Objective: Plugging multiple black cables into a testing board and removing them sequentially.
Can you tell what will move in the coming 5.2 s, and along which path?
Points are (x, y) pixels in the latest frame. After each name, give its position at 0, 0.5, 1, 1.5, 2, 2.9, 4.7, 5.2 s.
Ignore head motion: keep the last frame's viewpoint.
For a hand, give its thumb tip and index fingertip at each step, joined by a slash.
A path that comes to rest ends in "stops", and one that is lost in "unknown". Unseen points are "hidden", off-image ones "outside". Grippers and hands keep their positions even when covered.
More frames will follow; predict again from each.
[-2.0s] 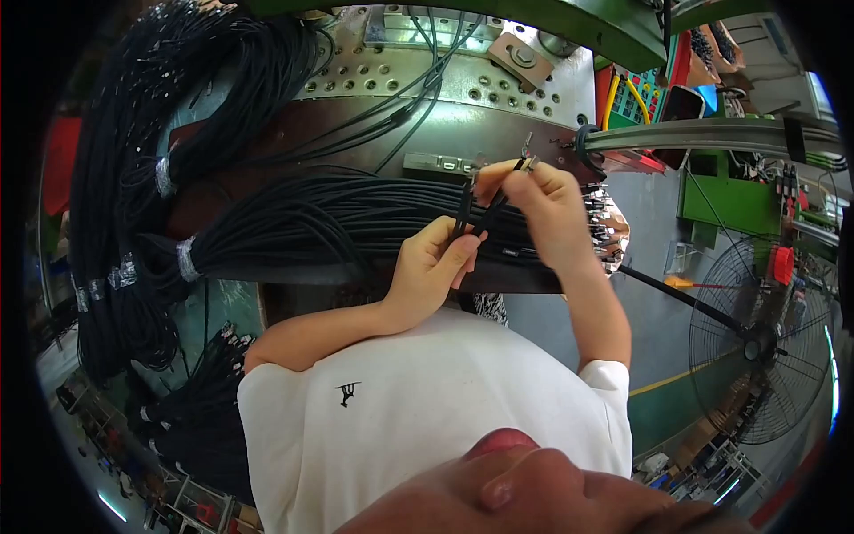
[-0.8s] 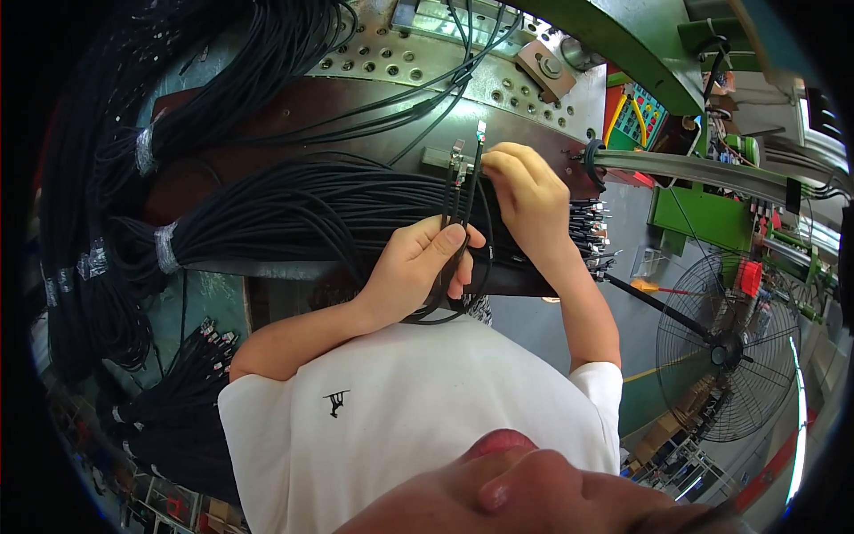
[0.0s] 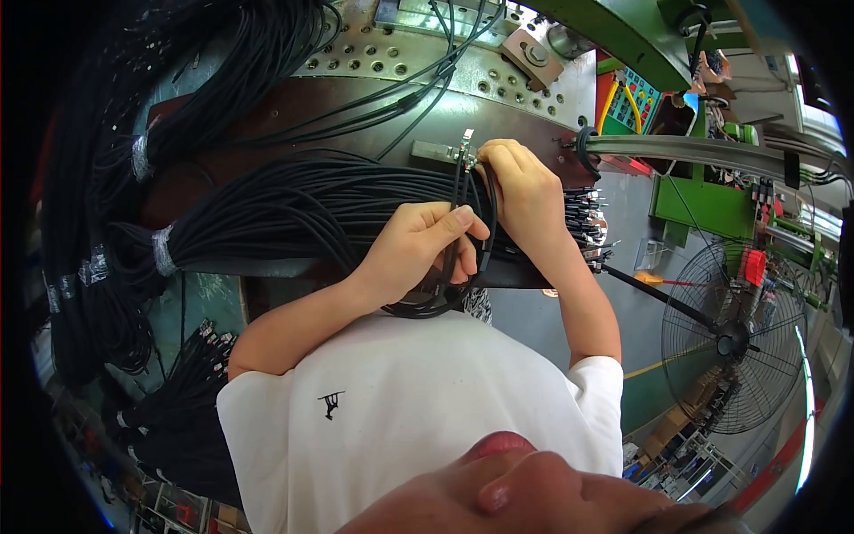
bunch of four black cables: (403, 100) (403, 100) (403, 100) (403, 100) (442, 75) (432, 91) hidden hidden
bunch of four black cables: (467, 227) (479, 233) (487, 220) (505, 222) (499, 231) (451, 104) stops
left hand: (468, 208)/(479, 240) (462, 195)/(487, 180) (485, 223)/(518, 243) (501, 233)/(493, 259) (471, 16)/(486, 42) (454, 45)/(476, 82) (428, 11)/outside (392, 23)/(394, 17)
right hand: (487, 168)/(487, 158) (520, 170)/(526, 164) (512, 179)/(520, 173) (538, 176)/(540, 168) (532, 182)/(533, 175) (500, 23)/(510, 15) (491, 31)/(495, 21) (479, 40)/(489, 32)

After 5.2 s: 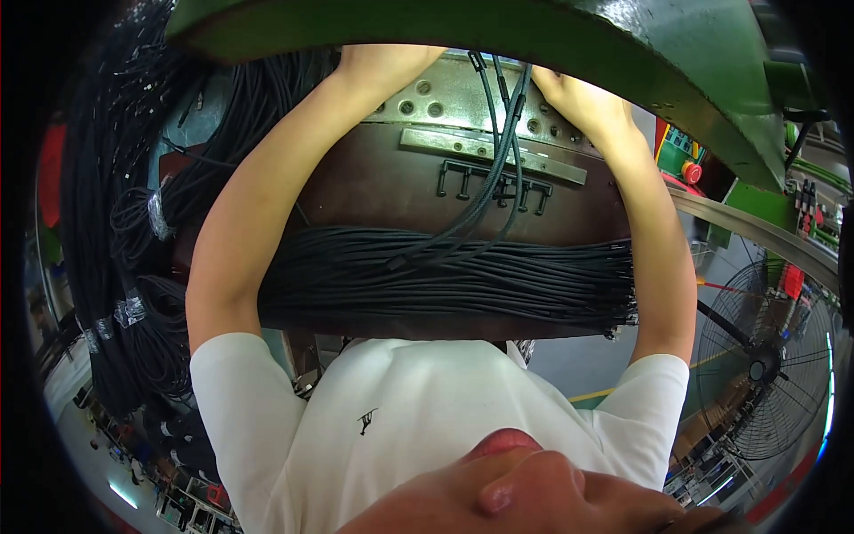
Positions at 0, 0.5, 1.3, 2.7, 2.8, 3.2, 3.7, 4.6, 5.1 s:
slotted metal jig bar: (494, 155) (494, 155) (494, 155) (494, 155) (494, 155) (490, 145) (527, 201) (530, 249) (530, 249)
bunch of four black cables: hidden hidden hidden hidden hidden hidden (574, 329) (512, 278) (513, 287)
black plastic molding runner: (494, 183) (494, 183) (494, 183) (652, 221) (708, 281) hidden hidden hidden hidden
left hand: (425, 39)/(426, 32) (438, 49)/(426, 35) (339, 292)/(328, 269) (470, 256)/(473, 230) (469, 257)/(471, 235) (484, 296)/(480, 276) (597, 343)/(589, 352) (511, 286)/(532, 291) (508, 279)/(525, 305)
right hand: (530, 61)/(540, 50) (556, 69)/(570, 52) (558, 298)/(572, 279) (666, 246)/(677, 237) (714, 281)/(724, 273) (521, 159)/(526, 136) (554, 207)/(547, 181) (556, 269)/(555, 253) (536, 280)/(530, 269)

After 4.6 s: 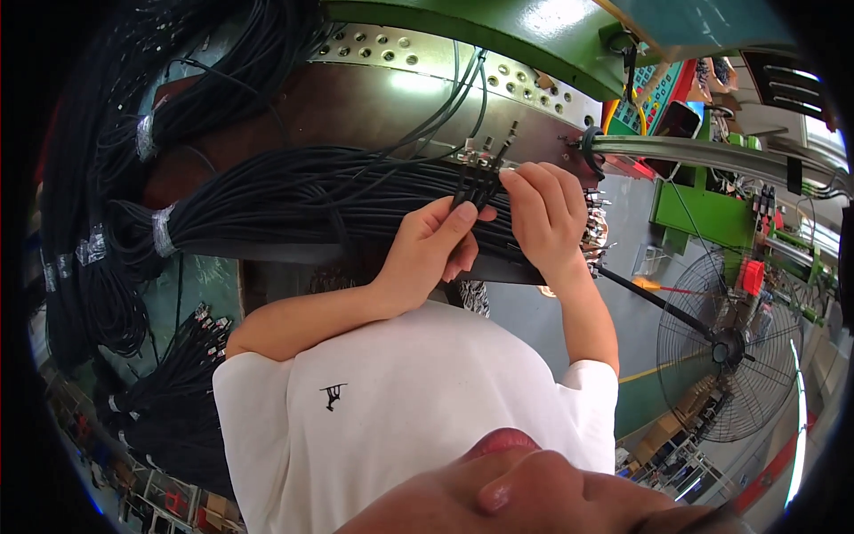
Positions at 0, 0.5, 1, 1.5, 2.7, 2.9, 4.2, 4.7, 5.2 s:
bunch of four black cables: (447, 113) (447, 113) (447, 113) (447, 113) (447, 113) (447, 113) (447, 113) (445, 82) (136, 122)
bunch of four black cables: (470, 207) (470, 215) (467, 224) (450, 221) (481, 229) (492, 234) (501, 235) stops
left hand: (469, 204)/(489, 218) (467, 197)/(483, 224) (464, 215)/(473, 237) (441, 215)/(453, 242) (490, 210)/(487, 246) (489, 227)/(482, 253) (444, 10)/(455, 30) (483, 27)/(504, 54) (93, 89)/(103, 92)
right hand: (511, 195)/(510, 172) (492, 205)/(487, 186) (496, 187)/(498, 173) (474, 165)/(471, 157) (507, 180)/(503, 169) (532, 170)/(536, 160) (557, 116)/(553, 98) (537, 16)/(545, 15) (479, 87)/(491, 84)

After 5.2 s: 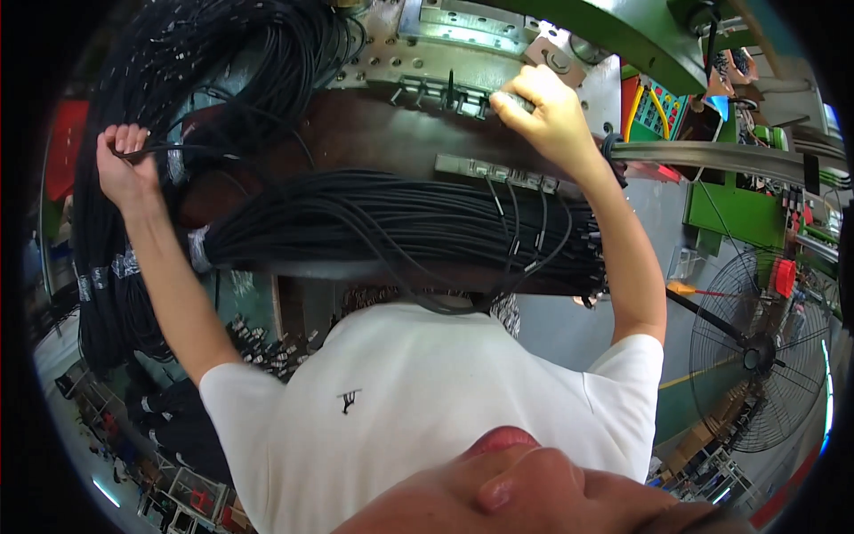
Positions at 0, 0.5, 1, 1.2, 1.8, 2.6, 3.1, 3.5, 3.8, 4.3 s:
slotted metal jig bar: (507, 175) (488, 172) hidden hidden hidden hidden hidden hidden hidden hidden
bunch of four black cables: (526, 247) (500, 238) (459, 94) (486, 121) (486, 121) (486, 121) (486, 121) (486, 121) (486, 121) (423, 118)
black plastic molding runner: (446, 96) (456, 99) (456, 99) (456, 99) (456, 99) (456, 99) (456, 99) (456, 99) (456, 99) (465, 93)
left hand: (119, 120)/(130, 123) (477, 198)/(464, 227) (487, 13)/(504, 40) (446, 34)/(433, 14) (443, 31)/(441, 22) (335, 301)/(336, 283) (329, 264)/(326, 243) (338, 263)/(332, 242) (395, 316)/(411, 290) (424, 148)/(405, 93)
right hand: (491, 104)/(504, 99) (509, 179)/(503, 161) (528, 27)/(527, 19) (523, 43)/(517, 29) (510, 44)/(515, 34) (618, 291)/(631, 279) (544, 277)/(554, 261) (548, 276)/(553, 263) (654, 236)/(663, 219) (501, 121)/(510, 112)

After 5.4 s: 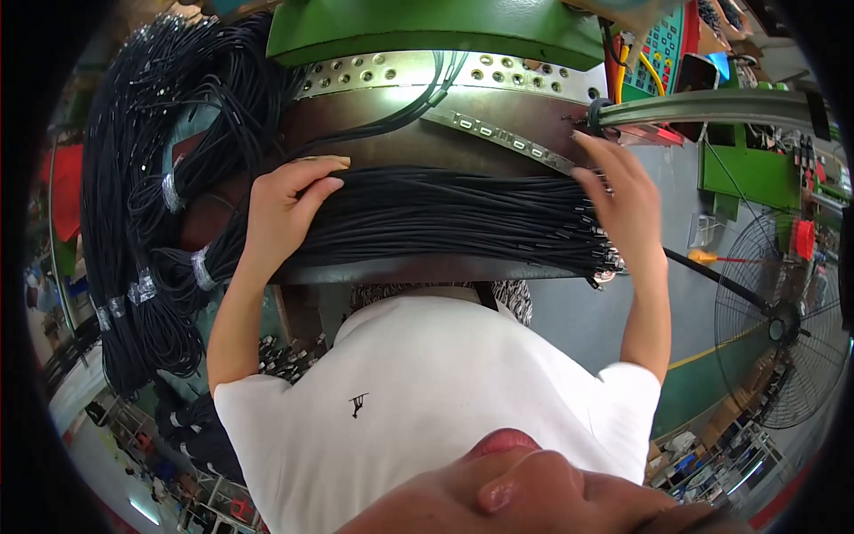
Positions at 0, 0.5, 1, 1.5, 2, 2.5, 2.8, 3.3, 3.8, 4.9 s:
slotted metal jig bar: (502, 138) (502, 138) (502, 138) (468, 142) (453, 158) stops
bunch of four black cables: hidden hidden (583, 230) (479, 221) (472, 228) (452, 223) (450, 225) (468, 231) (486, 237) (505, 231)
left hand: (336, 183)/(339, 163) (431, 199)/(416, 198) (570, 257)/(550, 266) (479, 210)/(498, 228) (466, 205)/(482, 229) (428, 202)/(460, 216) (443, 200)/(472, 222) (453, 213)/(479, 238) (447, 185)/(483, 187) (420, 10)/(444, 20)
right hand: (585, 173)/(592, 140) (500, 199)/(500, 168) (615, 200)/(618, 185) (514, 146)/(507, 122) (496, 191)/(486, 171) (472, 160)/(470, 153) (474, 180)/(461, 165) (488, 160)/(487, 152) (519, 166)/(523, 158) (539, 158)/(529, 139)

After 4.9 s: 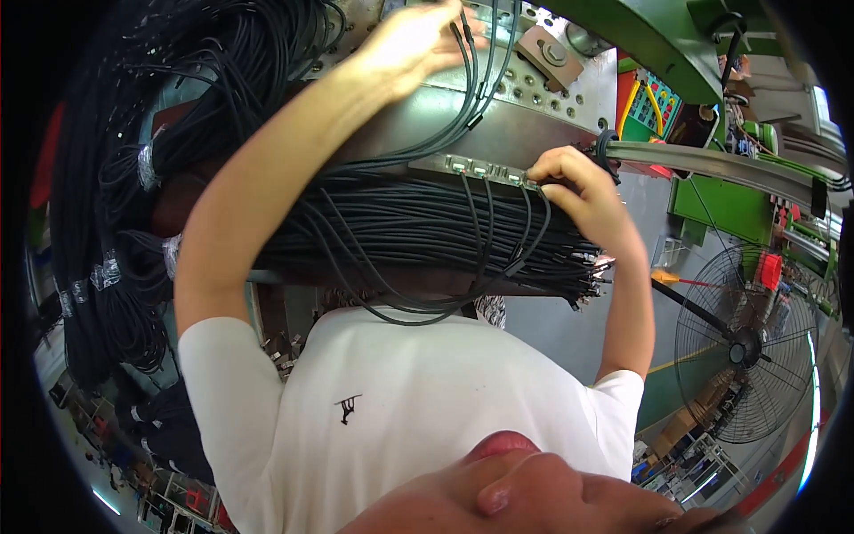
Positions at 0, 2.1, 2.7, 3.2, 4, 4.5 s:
bunch of four black cables: (500, 247) (461, 116) stops
left hand: (456, 8)/(476, 23) outside outside (331, 311)/(342, 290) (311, 257)/(304, 234) (383, 340)/(397, 308)
right hand: (546, 180)/(540, 160) (516, 19)/outside (510, 30)/(516, 22) (659, 266)/(672, 253) (536, 268)/(542, 254) (642, 242)/(639, 232)

